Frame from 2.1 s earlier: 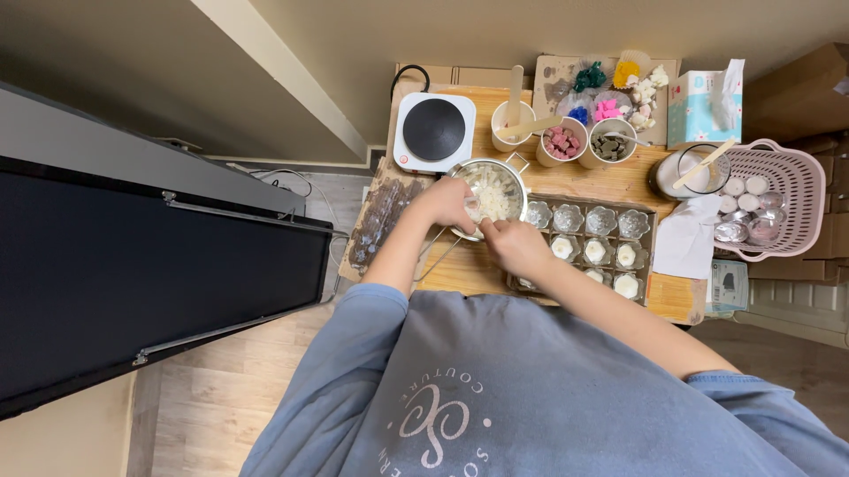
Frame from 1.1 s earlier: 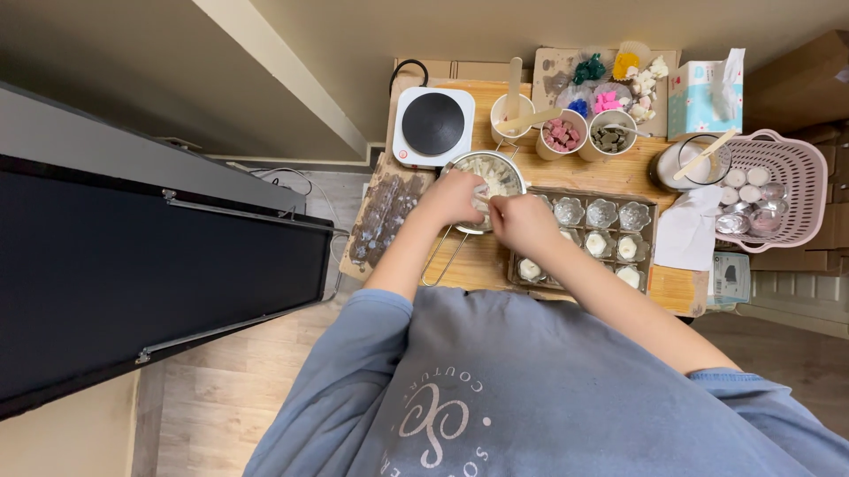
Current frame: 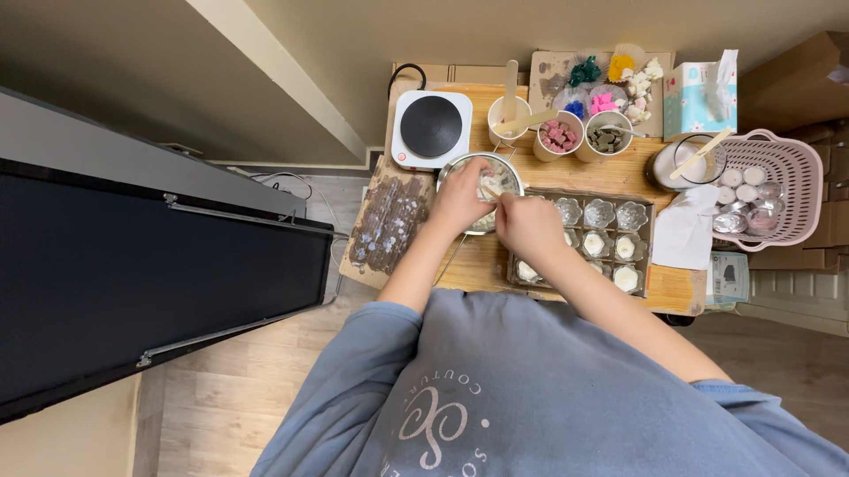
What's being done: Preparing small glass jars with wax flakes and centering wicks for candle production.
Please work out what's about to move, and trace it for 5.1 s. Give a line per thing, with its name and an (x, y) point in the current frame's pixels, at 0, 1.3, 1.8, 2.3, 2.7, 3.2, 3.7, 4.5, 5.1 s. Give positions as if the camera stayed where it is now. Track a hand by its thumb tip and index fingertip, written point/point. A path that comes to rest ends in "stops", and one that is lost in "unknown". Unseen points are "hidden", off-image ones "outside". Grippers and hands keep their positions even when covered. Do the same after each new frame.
small faceted glass jar: (488, 189) (493, 205) (500, 206) (495, 202) (493, 204) (509, 222) (509, 202) (508, 206) (506, 199)
small wooden stick: (495, 192) (498, 200) (509, 199) (511, 195) (501, 203) (514, 219) (522, 193) (514, 202) (515, 195)
left hand: (497, 199)/(489, 170) (495, 215)/(498, 192) (500, 222)/(504, 194) (504, 217)/(500, 186) (508, 221)/(505, 193) (514, 246)/(517, 212) (522, 223)/(522, 188) stops
right hand: (500, 205)/(507, 211) (508, 216)/(514, 219) (516, 201)/(521, 204) (520, 203)/(524, 204) (520, 221)/(513, 204) (529, 213)/(521, 222) (537, 209)/(558, 210) (531, 221)/(530, 205) (546, 227)/(546, 215)

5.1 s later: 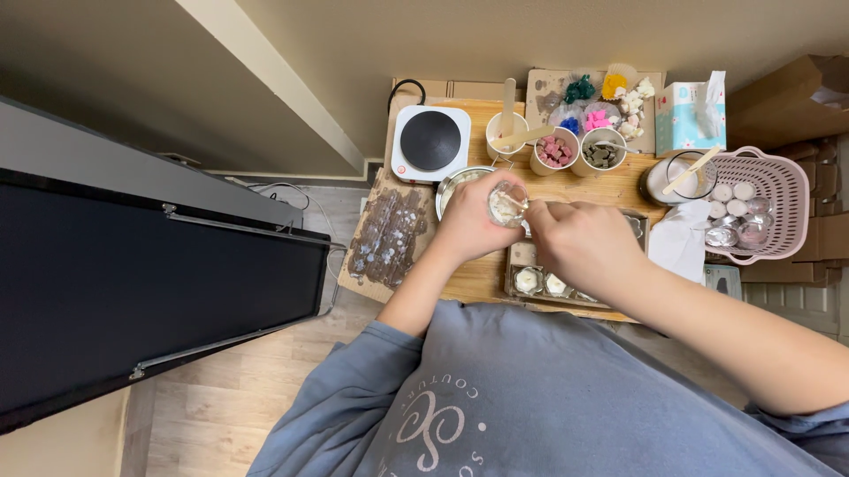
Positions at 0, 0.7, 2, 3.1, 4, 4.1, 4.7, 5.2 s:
small faceted glass jar: (507, 205) (500, 204) (510, 191) (514, 210) (518, 209) (516, 208) (524, 218) (515, 213)
small wooden stick: (515, 201) (511, 195) (523, 191) (525, 224) (529, 220) (525, 224) (524, 228) (518, 226)
left hand: (522, 224)/(517, 191) (516, 229)/(520, 195) (514, 223)/(522, 170) (534, 224)/(531, 192) (540, 220)/(533, 189) (537, 219)/(533, 190) (541, 230)/(541, 200) (533, 222)/(532, 190)
right hand: (546, 233)/(545, 221) (541, 220)/(539, 202) (538, 198)/(545, 189) (556, 247)/(554, 233) (554, 245)/(560, 233) (554, 248)/(562, 242) (550, 252)/(555, 245) (551, 252)/(553, 246)

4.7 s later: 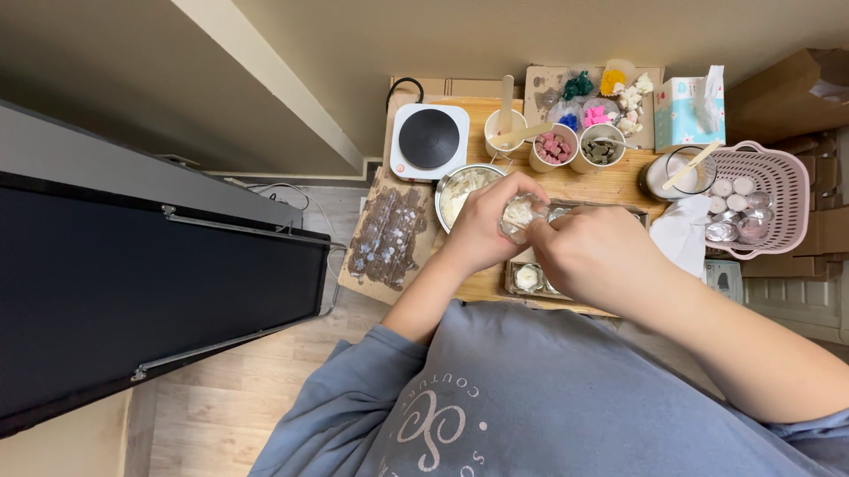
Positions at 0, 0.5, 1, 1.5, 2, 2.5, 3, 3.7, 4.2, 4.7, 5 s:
small faceted glass jar: (523, 217) (513, 213) (516, 215) (518, 216) (517, 212) (518, 206) (520, 207) (521, 198) (511, 192) (511, 201) (507, 203)
small wooden stick: (523, 228) (516, 226) (524, 229) (519, 230) (520, 227) (530, 217) (518, 217) (532, 213) (526, 206) (524, 187) (524, 191)
left hand: (539, 229)/(540, 199) (532, 222)/(530, 190) (538, 224)/(533, 193) (539, 229)/(534, 196) (534, 221)/(533, 190) (547, 216)/(532, 181) (545, 217)/(534, 186) (545, 211)/(531, 176) (538, 202)/(520, 165) (523, 203)/(519, 173) (516, 212)/(517, 180)
right hand: (548, 252)/(554, 244) (549, 251)/(551, 246) (558, 246)/(567, 242) (554, 253)/(555, 243) (547, 254)/(548, 242) (557, 246)/(572, 240) (533, 240)/(548, 242) (543, 231)/(562, 234) (544, 216)/(556, 210) (538, 205)/(554, 205) (541, 199)/(543, 194)

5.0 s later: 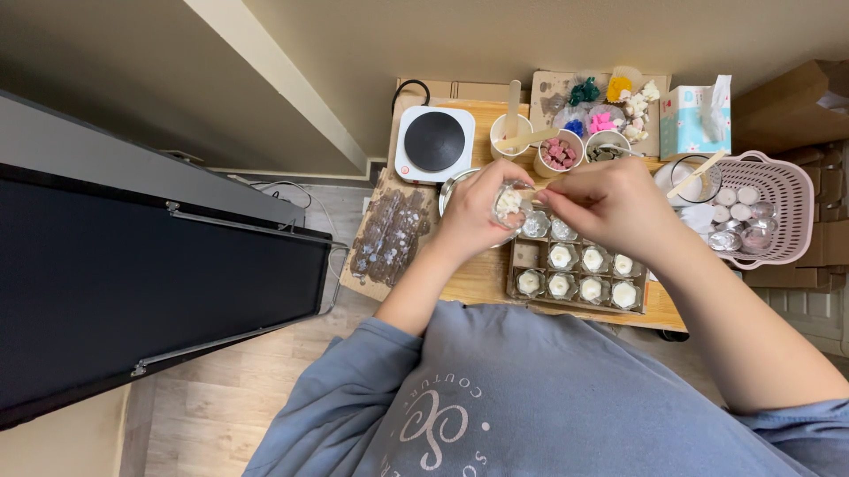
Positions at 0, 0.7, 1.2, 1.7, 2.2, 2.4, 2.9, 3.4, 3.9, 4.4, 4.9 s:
small faceted glass jar: (512, 204) (475, 202) (471, 200) (462, 197) (473, 202) (473, 202) (475, 208) (480, 198) stops
small wooden stick: (529, 192) (506, 203) (514, 212) (515, 211) (492, 199) (487, 198) (491, 210) (488, 205) (494, 206) (502, 204) (489, 202)
left hand: (521, 214)/(523, 181) (458, 218)/(470, 190) (459, 218)/(476, 196) (466, 217)/(470, 181) (472, 219)/(489, 189) (471, 220)/(488, 193) (472, 223)/(488, 195) (481, 211)/(485, 184) (489, 208)/(475, 177) (486, 208)/(484, 182) (491, 207)/(485, 181)
right hand: (546, 201)/(549, 196) (513, 206)/(522, 210) (522, 212)/(528, 214) (527, 218)/(533, 217) (517, 215)/(510, 202) (512, 222)/(502, 204) (508, 217)/(501, 212) (501, 212)/(494, 221) (507, 212)/(504, 211) (511, 210)/(517, 216) (505, 210)/(501, 214)

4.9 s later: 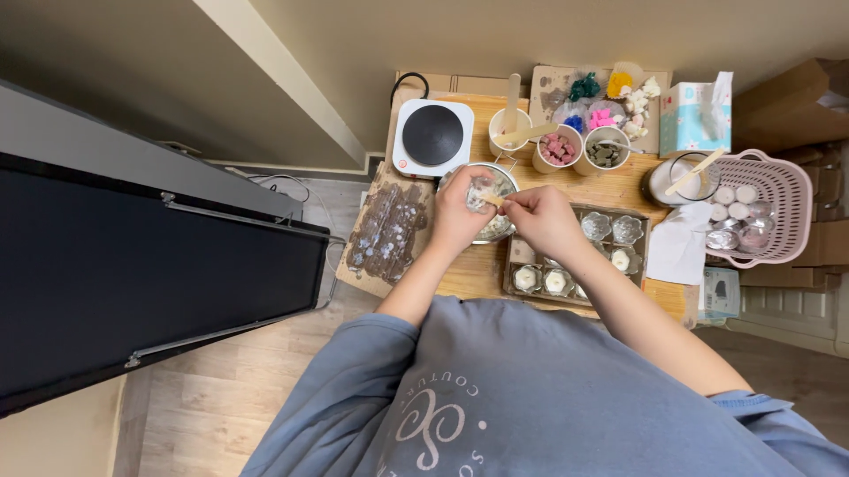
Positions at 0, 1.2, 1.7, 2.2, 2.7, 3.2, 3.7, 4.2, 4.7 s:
small wooden stick: (492, 199) (492, 190) (501, 197) (491, 215) (489, 219) (489, 217) (485, 212) (501, 199) (500, 192)
left hand: (494, 204)/(488, 177) (490, 198)/(487, 169) (500, 203)/(482, 169) (498, 206)/(492, 182) (492, 210)/(489, 189) (498, 219)/(488, 189) (497, 215)/(487, 188) (482, 207)/(482, 176) (475, 203)/(483, 175)
right hand: (509, 206)/(503, 211) (505, 200)/(506, 199) (505, 206)/(512, 209) (500, 225)/(493, 234) (500, 228)/(493, 233) (501, 226)/(498, 233) (498, 218)/(495, 238) (515, 210)/(517, 211) (514, 203)/(518, 201)

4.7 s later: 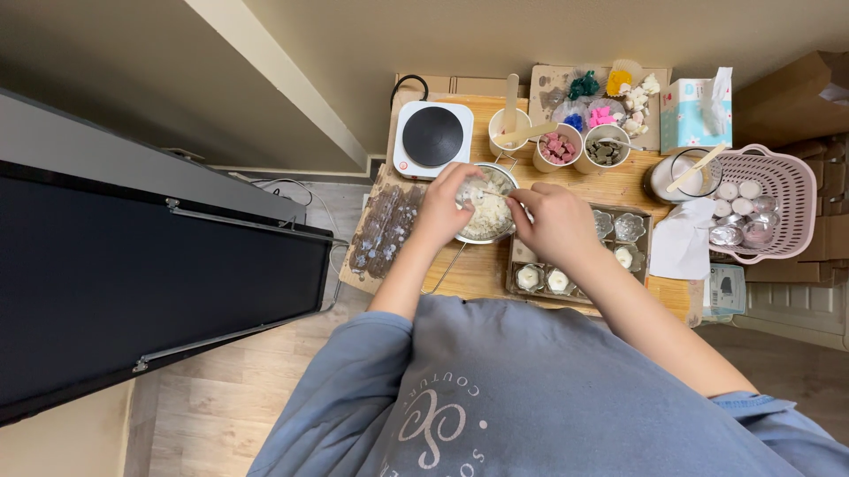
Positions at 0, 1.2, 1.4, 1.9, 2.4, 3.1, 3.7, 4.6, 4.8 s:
small faceted glass jar: (471, 193) (473, 198) (482, 202) (489, 201) (497, 197) (501, 204) stops
small wooden stick: (496, 193) (498, 195) (495, 193) (497, 212) (504, 191) (515, 191) (513, 188) (521, 191) (517, 197)
left hand: (471, 204)/(479, 176) (478, 218)/(485, 179) (484, 222)/(497, 189) (486, 221)/(504, 194) (500, 217)/(513, 188) (512, 221)/(520, 190) (508, 219)/(520, 188) (521, 225)/(530, 192) (522, 221)/(529, 191)
right hand: (510, 204)/(514, 202) (521, 211)/(516, 200) (516, 214)/(509, 198) (523, 231)/(507, 214) (529, 214)/(519, 196) (539, 206)/(533, 196) (540, 208)/(532, 194) (547, 207)/(544, 198) (546, 217)/(535, 197)

